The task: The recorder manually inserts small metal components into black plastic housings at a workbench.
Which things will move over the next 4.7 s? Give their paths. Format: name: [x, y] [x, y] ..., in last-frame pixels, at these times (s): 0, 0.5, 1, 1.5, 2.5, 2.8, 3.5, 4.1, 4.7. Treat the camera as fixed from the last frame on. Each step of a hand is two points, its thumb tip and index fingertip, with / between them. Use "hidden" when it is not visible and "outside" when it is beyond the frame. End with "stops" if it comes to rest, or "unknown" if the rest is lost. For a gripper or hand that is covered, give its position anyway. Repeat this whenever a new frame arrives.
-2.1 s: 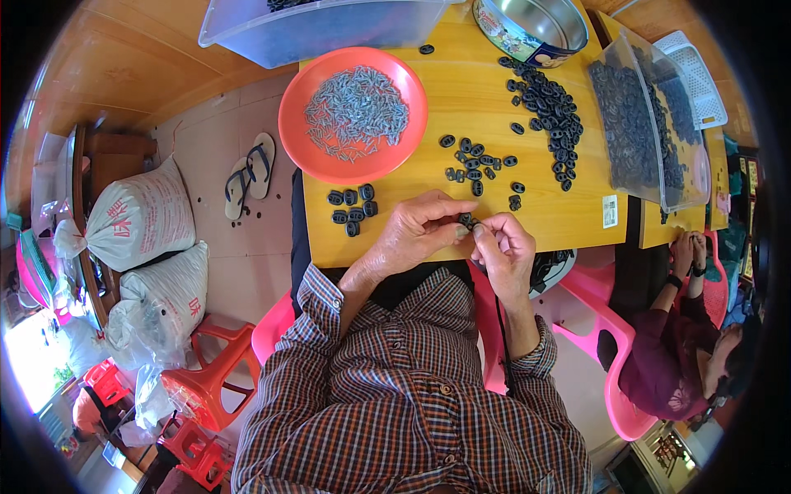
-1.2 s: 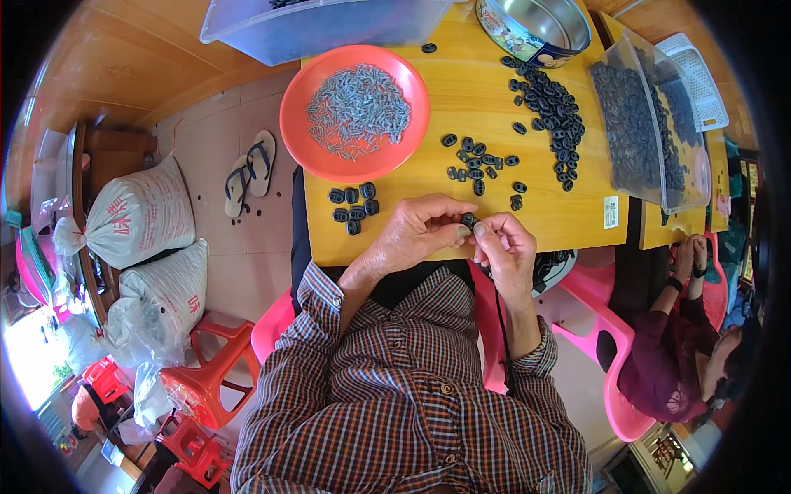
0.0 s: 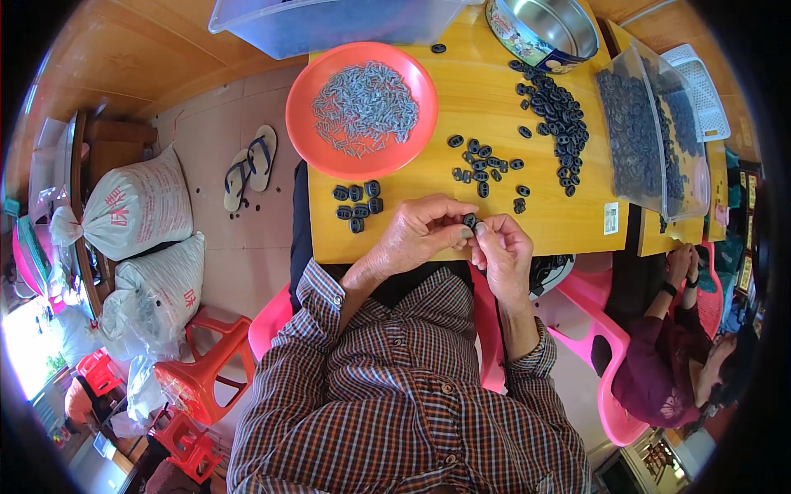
right hand: [482, 226]/[479, 233] [481, 226]/[478, 234] [483, 228]/[478, 234] [482, 230]/[479, 236] [481, 225]/[476, 232] [481, 228]/[476, 233] [492, 232]/[491, 230] [479, 225]/[483, 222] [499, 206]/[501, 203]

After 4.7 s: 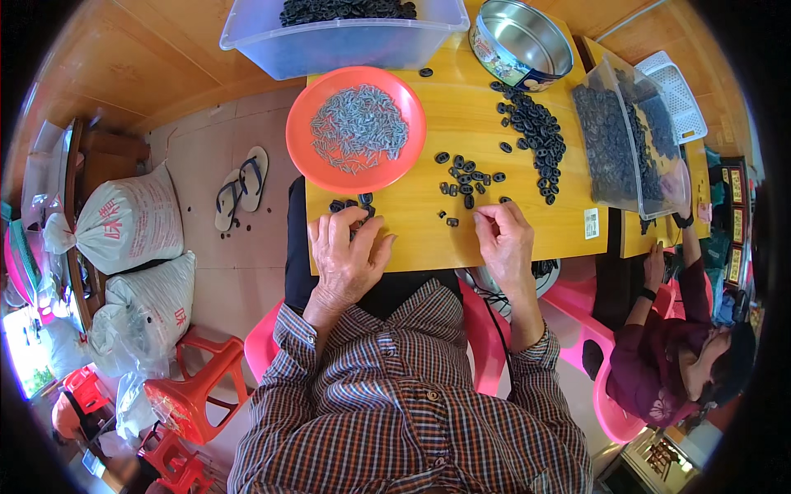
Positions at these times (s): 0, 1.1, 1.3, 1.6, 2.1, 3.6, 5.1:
black plastic insert: hidden [500, 214] [500, 219] [501, 219] [489, 223] [454, 236] [447, 229]
left hand: [381, 239]/[378, 223] [422, 253]/[420, 240] [424, 253]/[422, 240] [422, 253]/[420, 240] [430, 246]/[432, 234] [443, 238]/[449, 232] [438, 233]/[444, 226]
right hand: [483, 216]/[485, 213] [507, 221]/[512, 217] [506, 220]/[510, 215] [513, 224]/[515, 218] [495, 229]/[495, 226] [459, 242]/[459, 246] [453, 242]/[453, 235]

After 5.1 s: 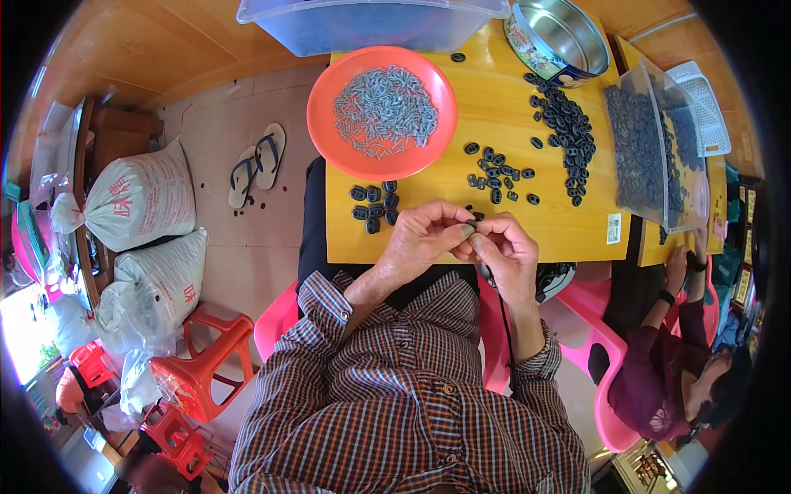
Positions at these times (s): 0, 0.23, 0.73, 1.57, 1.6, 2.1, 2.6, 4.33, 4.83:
left hand: [463, 227]/[469, 221] [466, 232]/[471, 225] [464, 230]/[466, 228] [392, 189]/[379, 158] [392, 189]/[379, 158] [386, 183]/[386, 168] [386, 176]/[388, 168] [471, 217]/[479, 220] [471, 218]/[478, 220]
right hand: [477, 238]/[477, 231] [478, 238]/[482, 235] [480, 233]/[482, 230] [485, 230]/[482, 230] [485, 230]/[482, 229] [484, 229]/[483, 212] [491, 222]/[481, 217] [494, 230]/[485, 235] [493, 229]/[486, 238]

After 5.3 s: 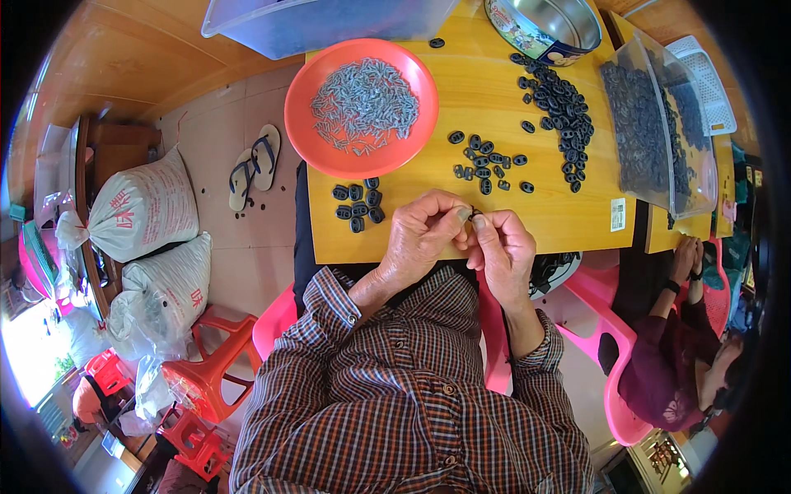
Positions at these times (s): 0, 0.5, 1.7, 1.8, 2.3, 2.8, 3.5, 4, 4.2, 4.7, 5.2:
black plastic insert: [475, 216] [475, 213] [470, 212] [469, 212] [471, 211] [470, 211] [499, 205] [512, 201] stops
left hand: [461, 212]/[468, 211] [460, 207]/[465, 207] [458, 209]/[461, 213] [458, 209]/[461, 214] [456, 208]/[461, 212] [457, 208]/[462, 213] [451, 187]/[452, 180] [462, 179]/[467, 169] [475, 190]/[486, 178] [481, 185]/[488, 174] [472, 197]/[479, 173]

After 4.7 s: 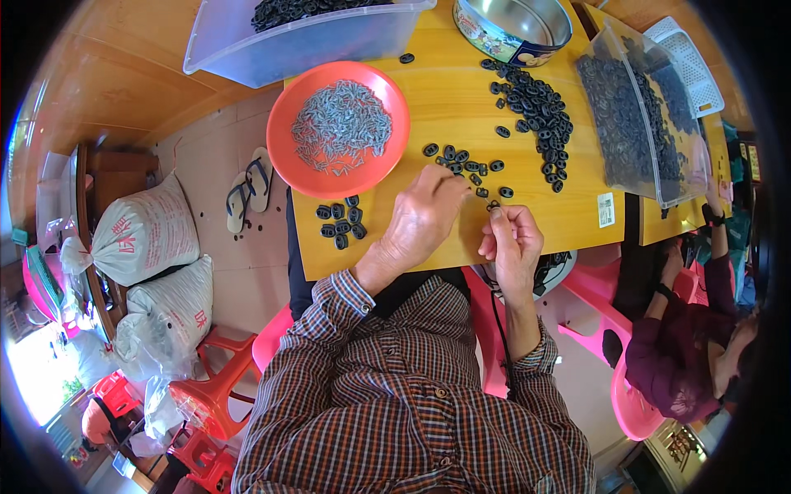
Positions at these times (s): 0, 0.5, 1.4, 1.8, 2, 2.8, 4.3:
black plastic insert: [493, 206] [488, 206] [464, 211] [453, 212] [452, 215] [460, 211] [447, 217]
black oval plastic housing: [459, 197] [452, 197] [439, 205] [435, 209] [435, 209] [435, 215] [432, 207]
left hand: [459, 194]/[464, 183] [449, 207]/[455, 182] [437, 216]/[444, 191] [433, 220]/[441, 194] [433, 220]/[442, 194] [434, 222]/[436, 208] [425, 217]/[434, 194]
right hand: [499, 210]/[492, 219] [494, 212]/[488, 220] [469, 217]/[467, 224] [460, 217]/[458, 226] [459, 219]/[458, 229] [466, 218]/[461, 218] [453, 223]/[456, 233]

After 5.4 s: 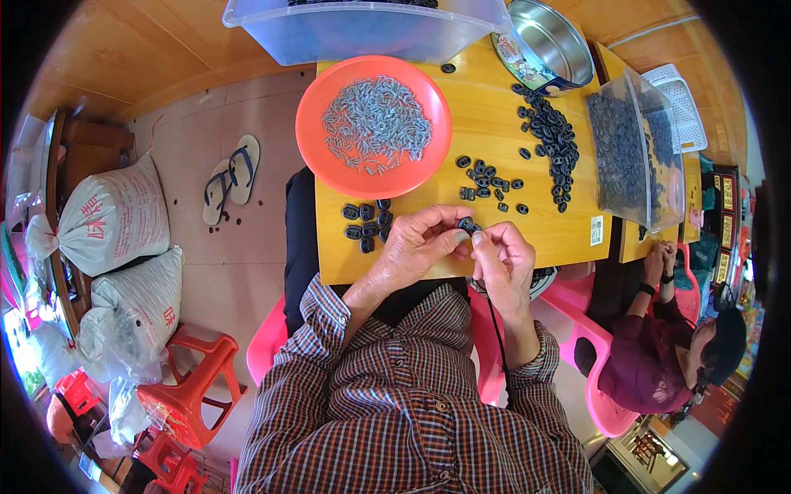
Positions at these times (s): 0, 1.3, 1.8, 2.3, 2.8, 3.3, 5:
black oval plastic housing: [467, 225] [466, 229] [466, 237] [467, 238] [378, 220] hidden [385, 235]
left hand: [460, 236]/[469, 214] [458, 240]/[468, 219] [461, 246]/[471, 227] [463, 250]/[470, 229] [385, 229]/[375, 215] [375, 227]/[366, 210] [466, 233]/[471, 227]
right hand: [479, 236]/[480, 244] [477, 235]/[478, 238] [475, 241]/[475, 245] [494, 244]/[486, 244] unknown

